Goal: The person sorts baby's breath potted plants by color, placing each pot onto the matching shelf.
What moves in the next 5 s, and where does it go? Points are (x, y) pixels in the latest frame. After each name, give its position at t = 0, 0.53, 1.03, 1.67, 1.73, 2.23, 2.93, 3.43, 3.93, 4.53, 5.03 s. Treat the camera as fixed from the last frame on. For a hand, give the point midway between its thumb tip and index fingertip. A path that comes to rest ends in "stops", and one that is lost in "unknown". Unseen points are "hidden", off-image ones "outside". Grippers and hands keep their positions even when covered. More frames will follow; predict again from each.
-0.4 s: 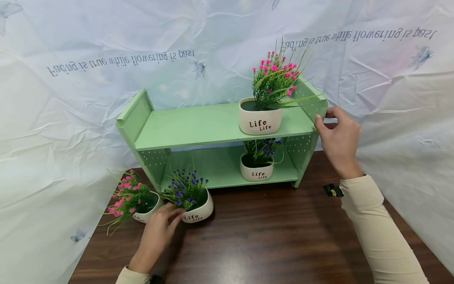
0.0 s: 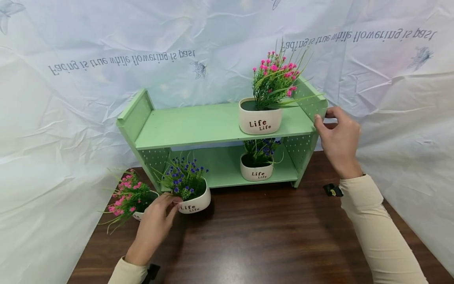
white pot with purple flowers: (191, 192) (193, 173) (197, 168) (202, 167) stops
left hand: (181, 206) (185, 185) (190, 178) (196, 175) (196, 175) (198, 174) (198, 174) (198, 174) (190, 175) (196, 174) (196, 174)

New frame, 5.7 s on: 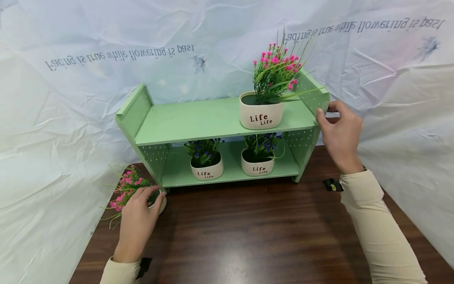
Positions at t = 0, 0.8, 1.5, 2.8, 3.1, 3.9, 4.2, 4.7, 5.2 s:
white pot with pink flowers: (140, 193) (140, 193) (140, 193) (165, 206) (183, 206) (185, 206) (186, 206) (187, 205) (188, 201)
left hand: (162, 192) (144, 217) (137, 213) (162, 221) (180, 221) (170, 222) (173, 221) (173, 221) (172, 216)

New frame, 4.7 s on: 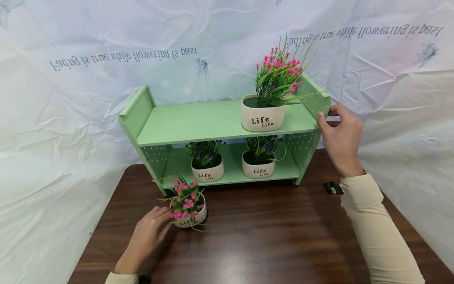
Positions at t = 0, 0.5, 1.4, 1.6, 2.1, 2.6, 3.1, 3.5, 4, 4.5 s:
white pot with pink flowers: (188, 206) (189, 202) (181, 166) (182, 157) (184, 132) (189, 117) (193, 110) stops
left hand: (173, 222) (173, 217) (152, 180) (155, 172) (160, 148) (170, 128) (176, 119) (179, 115) stops

